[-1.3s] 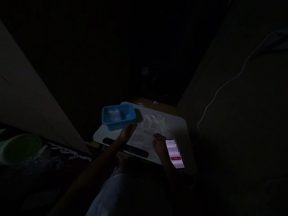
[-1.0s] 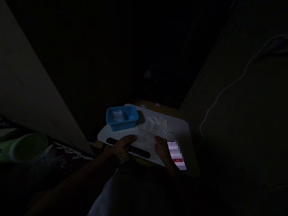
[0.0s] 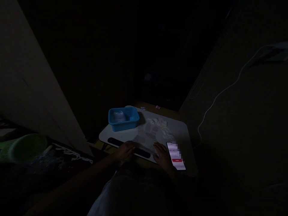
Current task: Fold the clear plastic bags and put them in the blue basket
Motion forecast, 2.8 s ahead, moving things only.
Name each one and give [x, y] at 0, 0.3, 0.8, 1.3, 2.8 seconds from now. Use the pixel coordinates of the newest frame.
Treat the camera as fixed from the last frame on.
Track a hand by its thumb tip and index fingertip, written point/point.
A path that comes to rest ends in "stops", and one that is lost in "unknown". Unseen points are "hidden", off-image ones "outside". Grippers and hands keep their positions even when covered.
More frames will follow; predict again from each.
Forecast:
clear plastic bag: [145, 142] [146, 139] [149, 140] [149, 141] [150, 137]
left hand: [136, 148]/[140, 146] [136, 148]/[140, 145] [139, 147]/[143, 141] [141, 154]/[144, 146] [142, 138]/[142, 130]
right hand: [155, 154]/[152, 145] [154, 149]/[152, 149] [156, 149]/[152, 149] [158, 147]/[154, 146] [160, 140]/[158, 139]

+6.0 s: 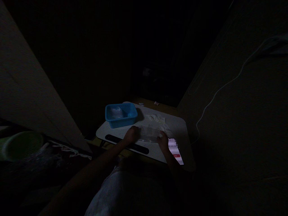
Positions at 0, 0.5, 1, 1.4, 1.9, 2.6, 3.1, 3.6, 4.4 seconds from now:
left hand: [139, 134]/[141, 132] [146, 138]/[147, 130] [146, 139]/[144, 131] [146, 139]/[144, 131] [146, 139]/[144, 131] [145, 140]/[144, 131] [146, 139]/[144, 131] [145, 140]/[143, 131] [138, 136]/[138, 129]
right hand: [159, 137]/[159, 131] [159, 137]/[159, 132] [159, 138]/[160, 131] [160, 141]/[161, 131] [162, 141]/[161, 132] [144, 139]/[146, 132] [153, 140]/[157, 134] [144, 137]/[145, 130] [150, 137]/[154, 131]

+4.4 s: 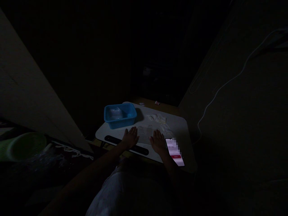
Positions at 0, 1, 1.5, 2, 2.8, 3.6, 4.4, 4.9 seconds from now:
left hand: [138, 136]/[138, 129] [144, 135]/[144, 128] unknown
right hand: [150, 137]/[154, 132] [151, 138]/[154, 131] [153, 135]/[158, 130] [145, 136]/[147, 130] [150, 136]/[154, 131] [150, 136]/[154, 130] [149, 136]/[152, 130] [152, 136]/[156, 130]

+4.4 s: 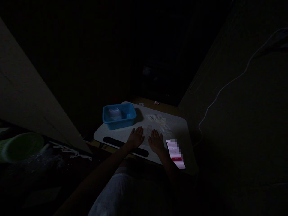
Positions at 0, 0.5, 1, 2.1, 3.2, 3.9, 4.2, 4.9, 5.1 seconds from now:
left hand: [144, 136]/[143, 129] [141, 134]/[140, 128] [151, 139]/[153, 134] [143, 136]/[143, 129] [140, 133]/[139, 135] [143, 124]/[143, 130] [144, 131]/[146, 134] [144, 139]/[145, 137] [144, 140]/[145, 138]
right hand: [149, 137]/[152, 131] [152, 137]/[156, 131] [152, 137]/[156, 131] [158, 147]/[153, 136] [155, 133]/[154, 134] [152, 135]/[154, 136] [155, 136]/[155, 137] [155, 138]/[155, 140] [155, 139]/[156, 139]

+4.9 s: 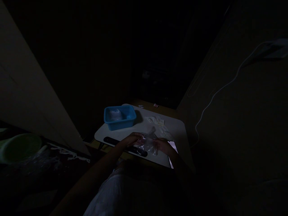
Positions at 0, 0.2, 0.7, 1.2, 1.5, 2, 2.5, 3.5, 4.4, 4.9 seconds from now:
clear plastic bag: [147, 142] [148, 142] [148, 141] [146, 139] [151, 131] [152, 135] [151, 136] [152, 133] [144, 140] [143, 140]
left hand: [143, 140]/[144, 138] [143, 141]/[144, 139] [141, 141]/[141, 140] [139, 136]/[140, 132] [147, 131]/[148, 122] [149, 132]/[151, 130] [147, 134]/[149, 129] [146, 133]/[148, 132] [139, 134]/[138, 136] [136, 135]/[137, 135]
right hand: [154, 140]/[153, 141] [154, 140]/[154, 140] [155, 141]/[155, 141] [153, 135]/[153, 137] [157, 132]/[153, 133] [156, 130]/[152, 131] [155, 133]/[152, 132] unknown

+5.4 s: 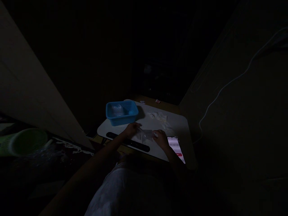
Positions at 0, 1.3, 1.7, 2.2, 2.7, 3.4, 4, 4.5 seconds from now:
clear plastic bag: [145, 135] [145, 134] [147, 135] [146, 134] [146, 134] [149, 135] [149, 133] [148, 130]
right hand: [154, 136]/[152, 132] [151, 132]/[150, 132] [153, 133]/[150, 130] [153, 138]/[150, 138] [150, 141]/[149, 134] [156, 142]/[152, 131] [155, 133]/[152, 130] [154, 129]/[152, 129]

